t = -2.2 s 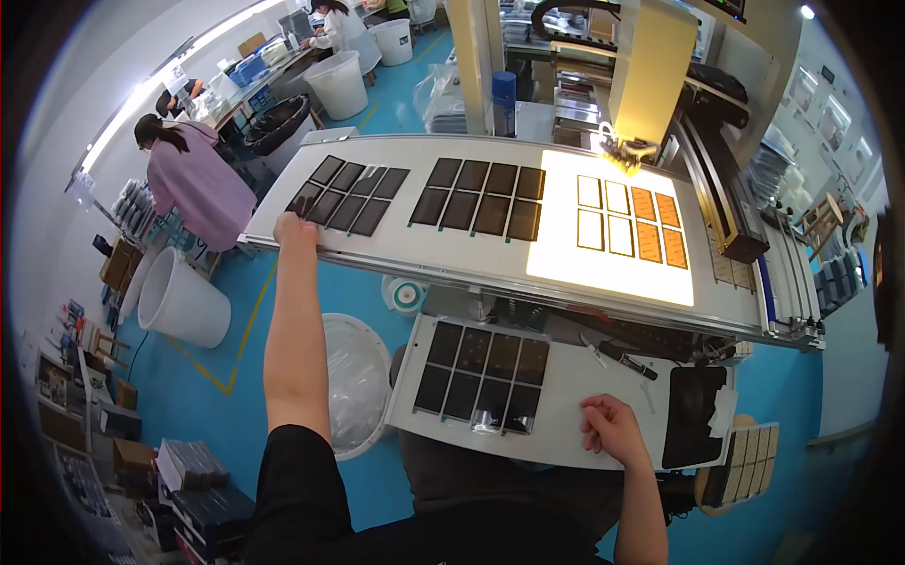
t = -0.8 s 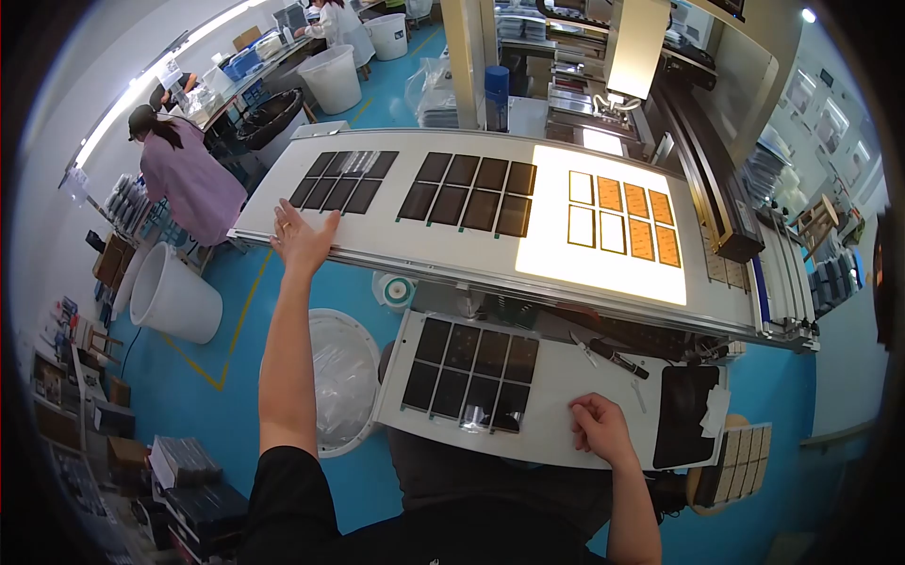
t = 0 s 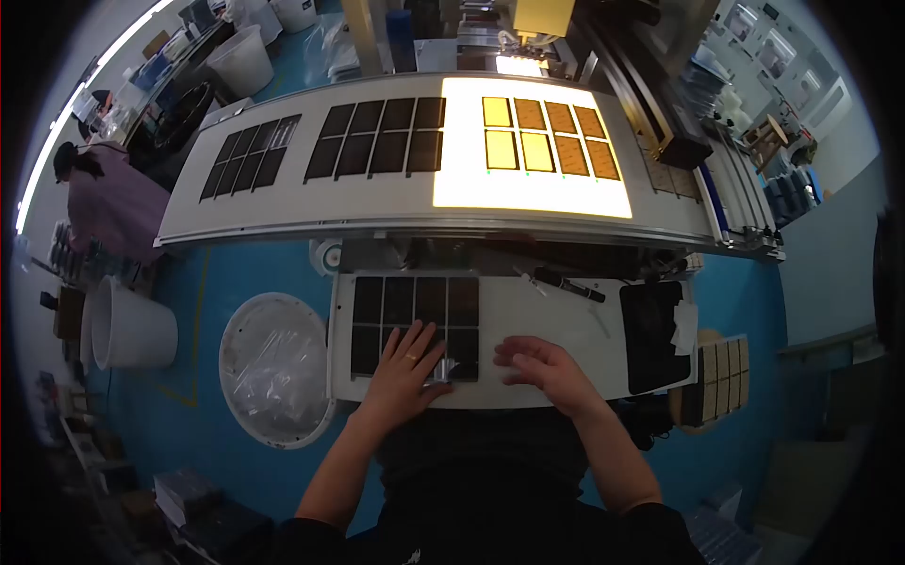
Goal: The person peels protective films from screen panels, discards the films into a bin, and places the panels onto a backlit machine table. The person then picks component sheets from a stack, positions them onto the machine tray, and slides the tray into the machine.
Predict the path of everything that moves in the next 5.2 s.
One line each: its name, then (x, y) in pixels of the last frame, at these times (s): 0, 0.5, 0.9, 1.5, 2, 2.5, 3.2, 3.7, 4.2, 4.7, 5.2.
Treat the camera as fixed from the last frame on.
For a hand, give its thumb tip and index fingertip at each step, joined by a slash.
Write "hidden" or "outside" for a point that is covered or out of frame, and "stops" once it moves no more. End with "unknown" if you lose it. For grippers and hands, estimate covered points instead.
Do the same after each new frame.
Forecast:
sheet of eight dark screen panels: (416, 326) (413, 327) (412, 328) (413, 327) (414, 328) (414, 327) (404, 338) (405, 338) (400, 342) (407, 365) (314, 346)
clear protective film: hidden hidden hidden (459, 362) (462, 359) (422, 344) (249, 331) (289, 368) (266, 363) (266, 363) hidden
left hand: (447, 394)/(440, 343) (452, 396)/(449, 356) (454, 392)/(452, 385) (462, 388)/(460, 384) (457, 376)/(452, 371) (412, 328)/(409, 324) (202, 293)/(207, 292) (274, 376)/(277, 375) (296, 383)/(307, 396) (364, 409)/(364, 414) (263, 390)/(274, 360)
right hand: (519, 355)/(505, 346) (488, 369)/(474, 348) (477, 388)/(471, 382) (472, 389)/(479, 389) (477, 387)/(483, 388) (475, 383)/(483, 391) (476, 380)/(481, 388) (469, 382)/(477, 389) (474, 375)/(480, 390) (469, 424)/(479, 435) (490, 397)/(487, 408)

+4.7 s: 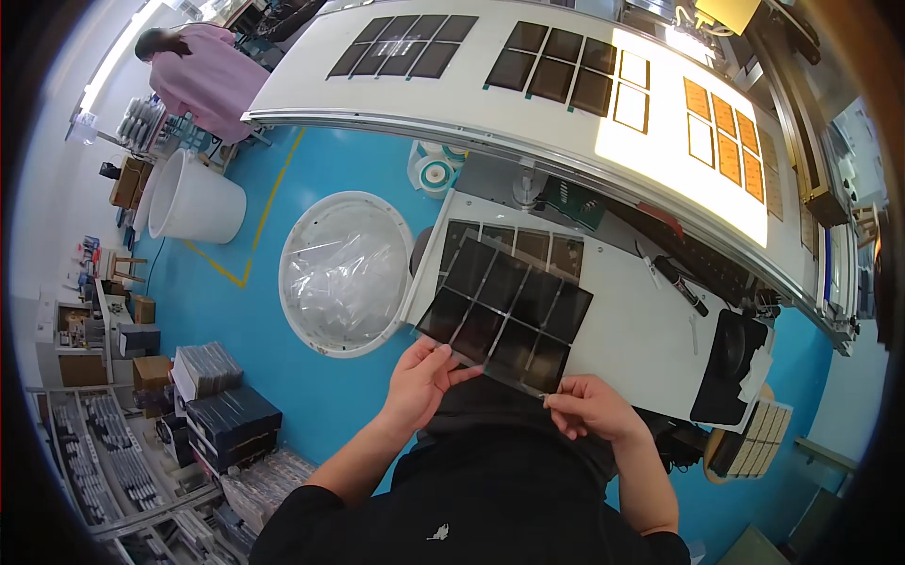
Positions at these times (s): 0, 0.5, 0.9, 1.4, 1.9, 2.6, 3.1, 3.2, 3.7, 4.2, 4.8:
sheet of eight dark screen panels: (506, 314) (416, 265) (482, 354) (495, 364) (327, 238) (323, 37) (323, 58) (327, 56) (337, 50) stops
left hand: (444, 348)/(444, 354) (340, 302)/(362, 270) (383, 329)/(421, 309) (403, 329)/(443, 316) (211, 233)/(244, 197) (265, 62)/(269, 53) (273, 90)/(273, 86) (277, 85)/(277, 80) (305, 83)/(273, 91) (315, 79)/(279, 81) (314, 79)/(278, 81)
right hand: (550, 398)/(554, 412) (582, 377)/(573, 387) (632, 317)/(624, 302) (604, 344)/(596, 340) (639, 331)/(637, 338) (630, 342)/(632, 345) stops

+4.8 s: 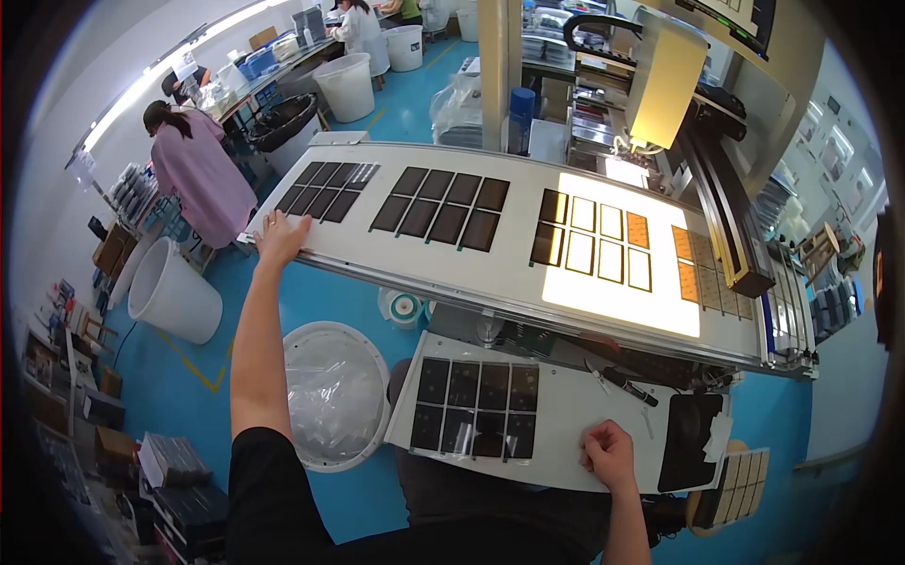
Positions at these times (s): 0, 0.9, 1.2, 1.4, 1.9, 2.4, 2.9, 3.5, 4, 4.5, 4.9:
sheet of eight tan-backed panels: hidden (799, 310) (799, 310) (799, 310) (779, 302) (790, 302) (860, 381) (740, 487) stops
left hand: (309, 219)/(276, 211) (296, 214)/(273, 208) (288, 218)/(267, 214) (286, 213)/(263, 209) (280, 211)/(257, 210) (277, 211)/(255, 208) (274, 219)/(254, 214) (393, 359)/(376, 332) (478, 469)/(498, 426) (509, 477)/(528, 439) (507, 467)/(516, 423)
right hand: (587, 438)/(590, 440) (496, 437)/(495, 418) (531, 418)/(540, 412) (778, 322)/(776, 322) (800, 326)/(809, 331) (819, 322)/(821, 324) unknown

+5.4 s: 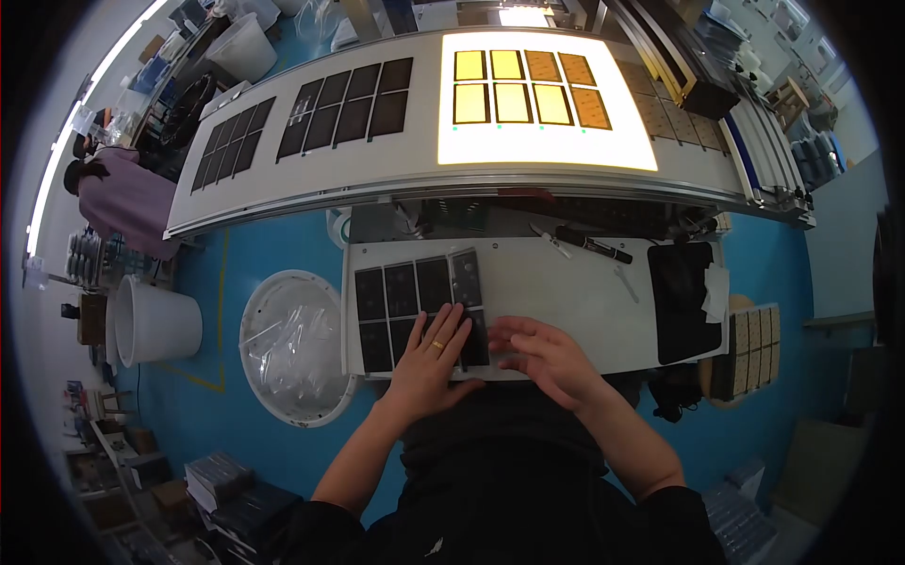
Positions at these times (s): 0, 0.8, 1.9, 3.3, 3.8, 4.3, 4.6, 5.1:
clear protective film: hidden hidden (456, 315) (435, 313) (299, 264) (164, 304) (299, 344) (274, 346)
left hand: (479, 383)/(469, 321) (468, 369)/(466, 365) (467, 348)/(465, 352) (455, 342)/(450, 343) (271, 262)/(267, 264) (198, 312)/(187, 300) (311, 362)/(307, 361) (300, 290)/(301, 287)
right hand: (516, 337)/(497, 323) (502, 365)/(492, 341) (487, 377)/(475, 351) (485, 361)/(491, 373) (486, 362)/(493, 374) (482, 364)/(490, 375) (480, 367)/(486, 371) (473, 268)/(466, 265)

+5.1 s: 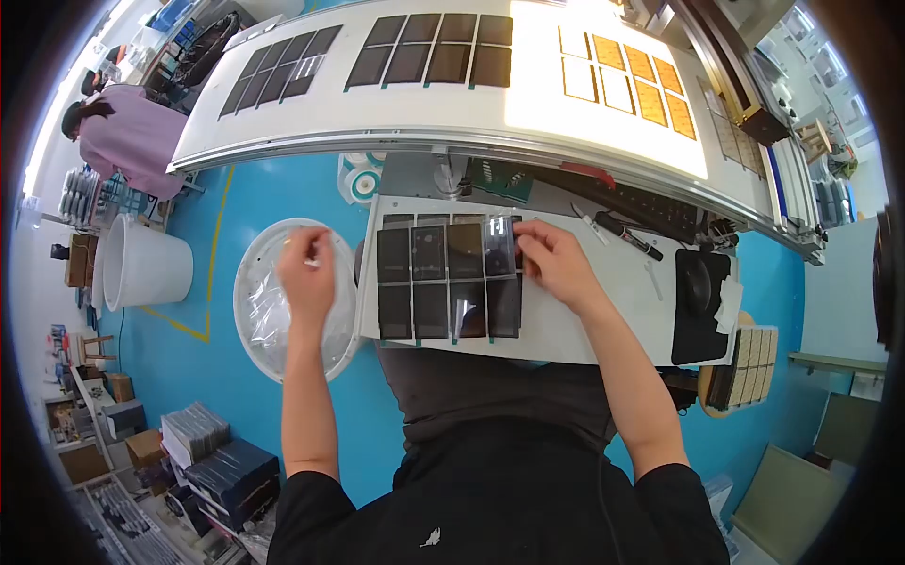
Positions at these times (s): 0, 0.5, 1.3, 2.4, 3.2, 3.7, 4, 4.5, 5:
clear protective film: hidden hidden (489, 267) (293, 290) (281, 296) (281, 296) (281, 296) hidden hidden
clear protective film: hidden hidden hidden hidden (434, 255) (442, 250) (426, 251) (291, 297) (279, 306)
left hand: (324, 239)/(325, 235) (502, 222)/(509, 208) (502, 225)/(502, 221) (283, 309)/(276, 300) (431, 229)/(435, 221) (432, 228)/(433, 221) (392, 252)/(395, 251) (275, 327)/(276, 326) (312, 319)/(310, 314)
right hand: (520, 240)/(510, 235) (517, 222)/(507, 220) (514, 215)/(513, 229) (511, 216)/(502, 227) (517, 218)/(506, 228) (518, 217)/(506, 226) (518, 216)/(506, 225) (509, 219)/(502, 228) (509, 222)/(499, 229)

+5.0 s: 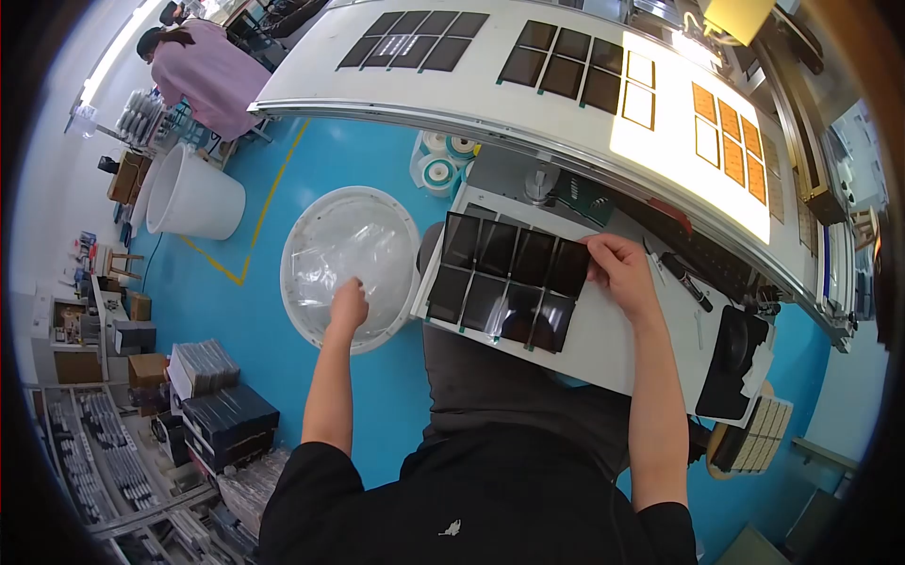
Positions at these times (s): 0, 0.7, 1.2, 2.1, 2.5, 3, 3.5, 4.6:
sheet of eight dark screen panels: (506, 281) (535, 270) (546, 281) (231, 82) (337, 52) (341, 48) (341, 40) (341, 40)
left hand: (362, 289)/(361, 283) (433, 280)/(449, 261) (463, 290)/(463, 270) (143, 95)/(148, 85) (270, 70)/(272, 65) (294, 69)/(270, 74) (332, 67)/(287, 72) (556, 343)/(554, 319)
right hand: (591, 243)/(579, 246) (631, 249)/(614, 246) (639, 269)/(623, 268) (593, 314)/(585, 312) (601, 316)/(591, 313) (598, 315)/(589, 313) (598, 317)/(590, 313) (857, 284)/(859, 290)

